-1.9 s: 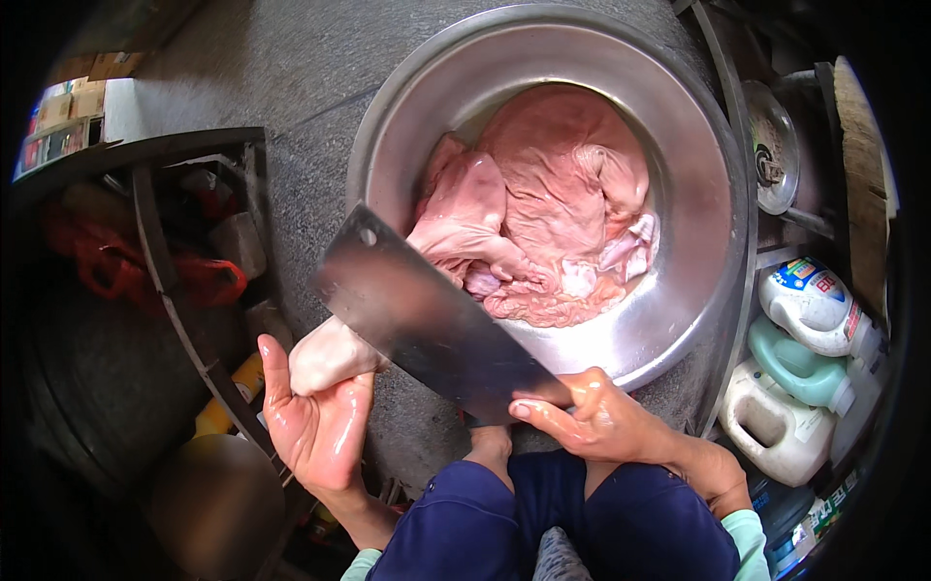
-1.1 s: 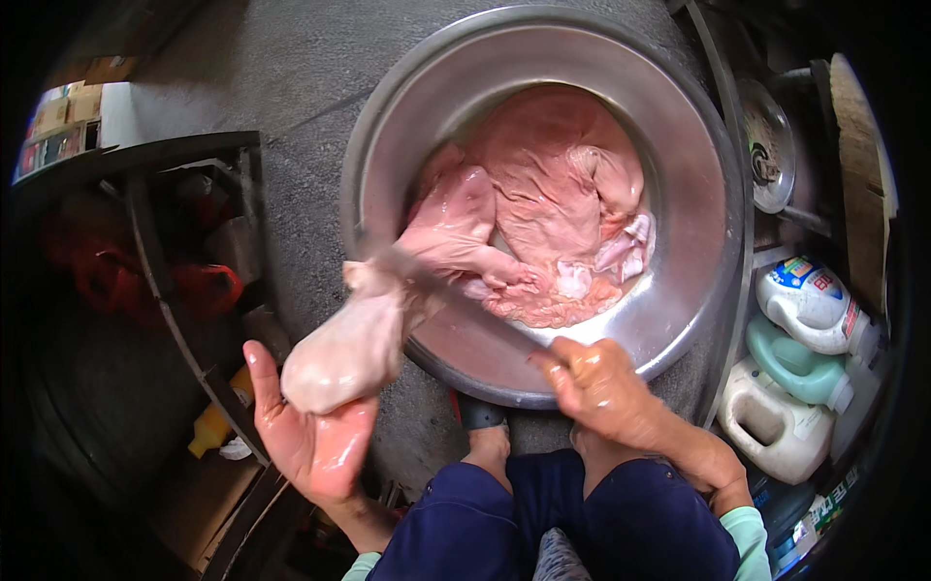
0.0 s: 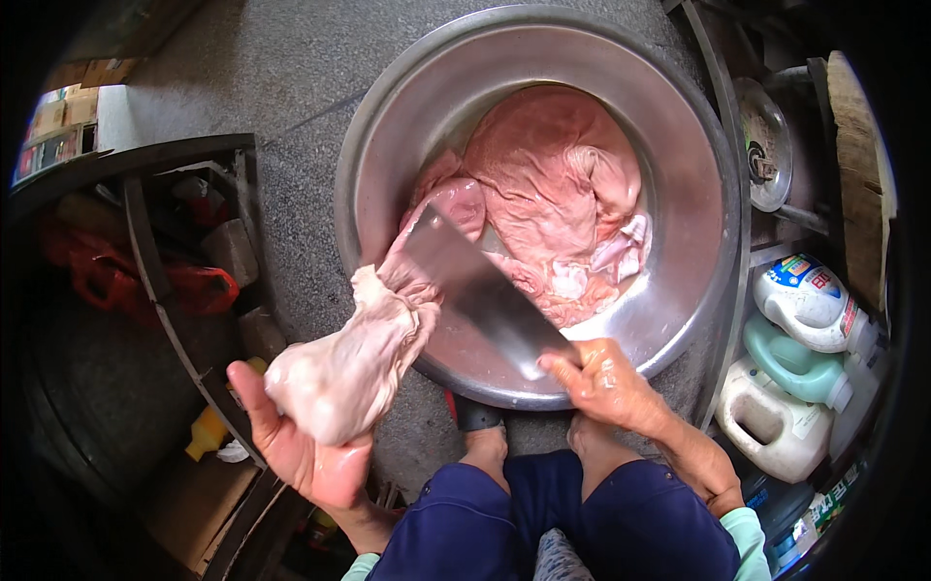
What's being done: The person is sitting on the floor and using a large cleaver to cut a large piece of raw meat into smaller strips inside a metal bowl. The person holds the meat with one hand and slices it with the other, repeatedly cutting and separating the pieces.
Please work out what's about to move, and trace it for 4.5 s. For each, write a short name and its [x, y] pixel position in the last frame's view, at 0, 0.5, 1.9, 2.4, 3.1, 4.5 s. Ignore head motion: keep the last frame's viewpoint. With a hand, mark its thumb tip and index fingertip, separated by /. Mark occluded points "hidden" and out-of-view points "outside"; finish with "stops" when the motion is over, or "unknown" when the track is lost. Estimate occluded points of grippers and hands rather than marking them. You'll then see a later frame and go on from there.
large metal cleaver: [483, 290] [431, 329] [467, 255] [620, 178] [663, 183] [552, 194]
large piece of raw pink meat: [487, 240] [484, 251] [553, 203] [528, 225] [567, 222] [529, 240]
left hand: [229, 372]/[293, 348] [225, 356]/[274, 346] [342, 249]/[356, 261] [450, 209]/[440, 166] [519, 219]/[529, 193] [472, 269]/[484, 238]
right hand: [545, 366]/[554, 375] [516, 392]/[531, 397] [540, 338]/[548, 344] [643, 279]/[638, 294] [678, 296]/[671, 301] [624, 244]/[647, 236]

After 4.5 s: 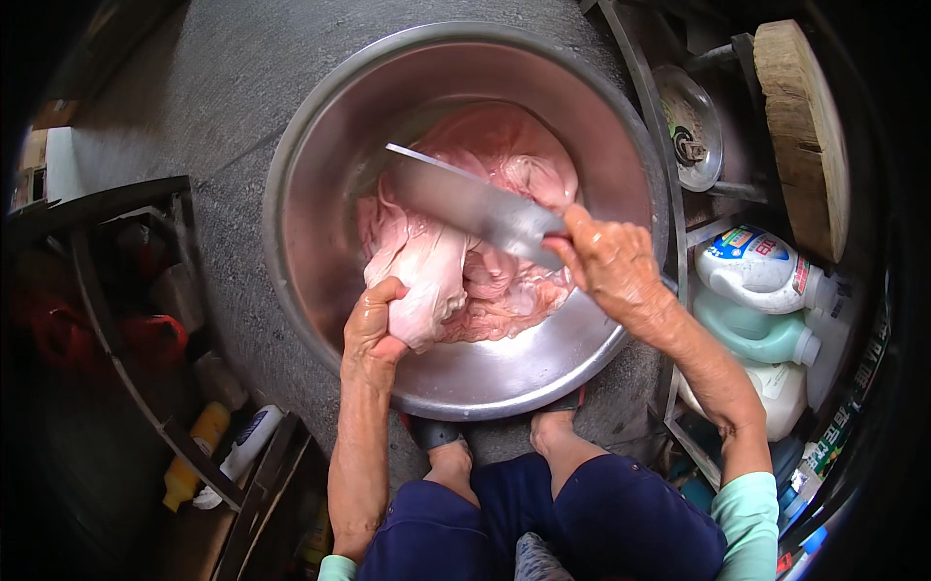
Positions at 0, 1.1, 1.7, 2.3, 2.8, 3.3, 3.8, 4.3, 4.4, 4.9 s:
large metal cleaver: [473, 206] [460, 263] [455, 274] [505, 201] [489, 217] [502, 242] [545, 180] [589, 180] [594, 177] [541, 180]
large piece of raw pink meat: [458, 254] [474, 213] [473, 205] [459, 251] [449, 266] [454, 283] [465, 248] [478, 218] [485, 223] [477, 256]
left hand: [405, 289]/[414, 258] [414, 340]/[425, 295] [400, 346]/[415, 291] [411, 279]/[383, 228] [406, 290]/[420, 262] [437, 319]/[445, 271] [407, 281]/[426, 220] [467, 323]/[457, 290] [445, 221]/[426, 167] [451, 256]/[452, 240]
right hand: [551, 244]/[573, 233] [537, 297]/[556, 282] [542, 316]/[539, 288] [577, 250]/[607, 245] [552, 266]/[559, 249] [571, 281]/[574, 265] [605, 240]/[622, 233] [643, 250]/[665, 255] [646, 253]/[668, 258] [596, 263]/[618, 258]

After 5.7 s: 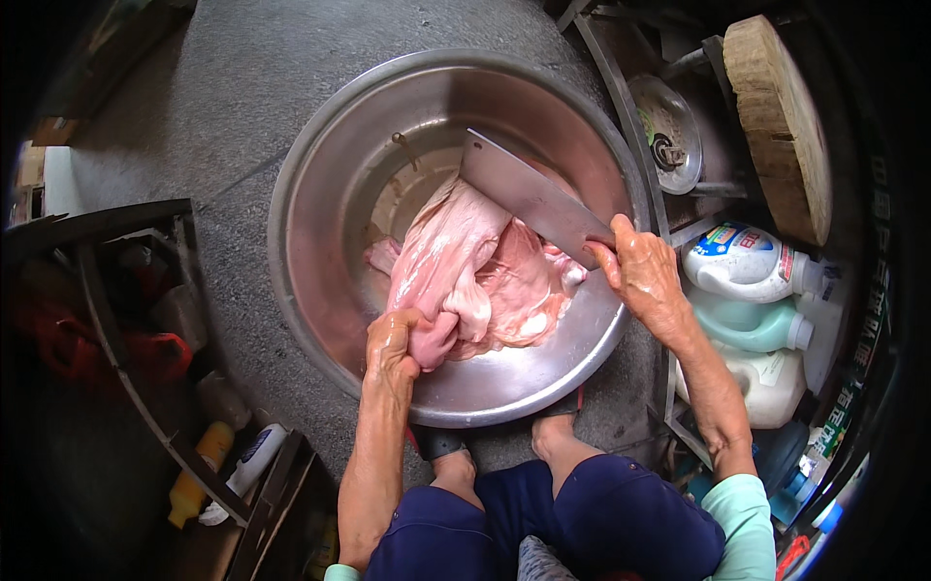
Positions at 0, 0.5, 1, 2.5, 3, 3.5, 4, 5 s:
large metal cleaver: [534, 198] [472, 247] [463, 219] [511, 180] [461, 240] [510, 170] [488, 196] [546, 144]
large piece of raw pink meat: [468, 269] [458, 270] [457, 250] [471, 253] [474, 227] [466, 261] [461, 272] [471, 246]
left hand: [424, 320]/[423, 306] [425, 324]/[421, 314] [427, 317]/[422, 311] [438, 358]/[428, 337] [423, 279]/[415, 252] [409, 296]/[412, 275] [409, 304]/[401, 283] [447, 296]/[461, 253]
right hand: [592, 248]/[616, 242] [549, 274]/[569, 260] [572, 255]/[580, 254] [574, 219]/[601, 212] [535, 276]/[558, 259] [571, 206]/[600, 202] [548, 228]/[577, 218] [601, 209]/[628, 211]

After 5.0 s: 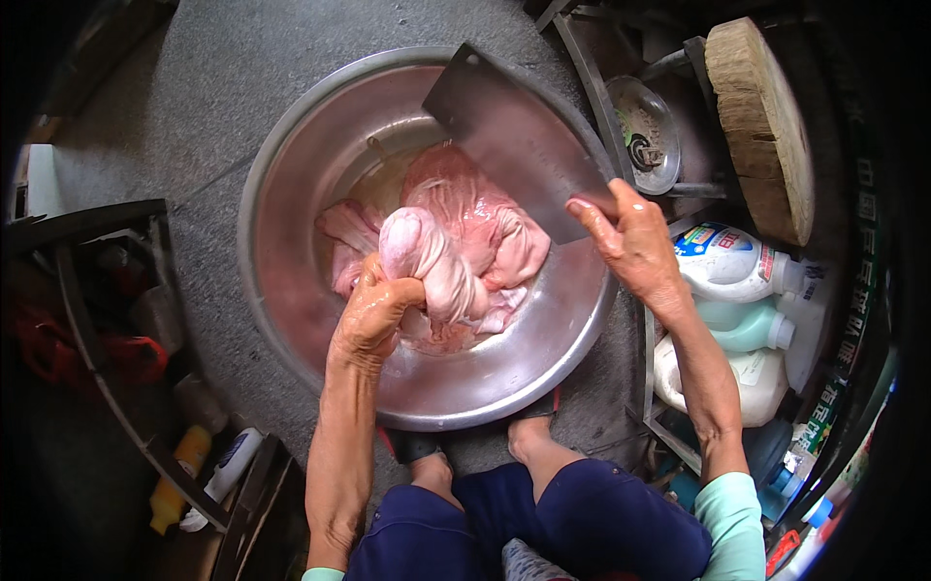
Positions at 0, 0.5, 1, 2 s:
large metal cleaver: [516, 142] [429, 242] [449, 193] [450, 193]
large piece of raw pink meat: [439, 247] [432, 271] [417, 260] [421, 262]
left hand: [415, 298]/[429, 255] [392, 276]/[388, 279] [375, 308]/[374, 302] [376, 325]/[387, 313]
right hand: [573, 209]/[601, 210] [500, 273]/[522, 256] [515, 227]/[543, 214] [517, 221]/[547, 206]

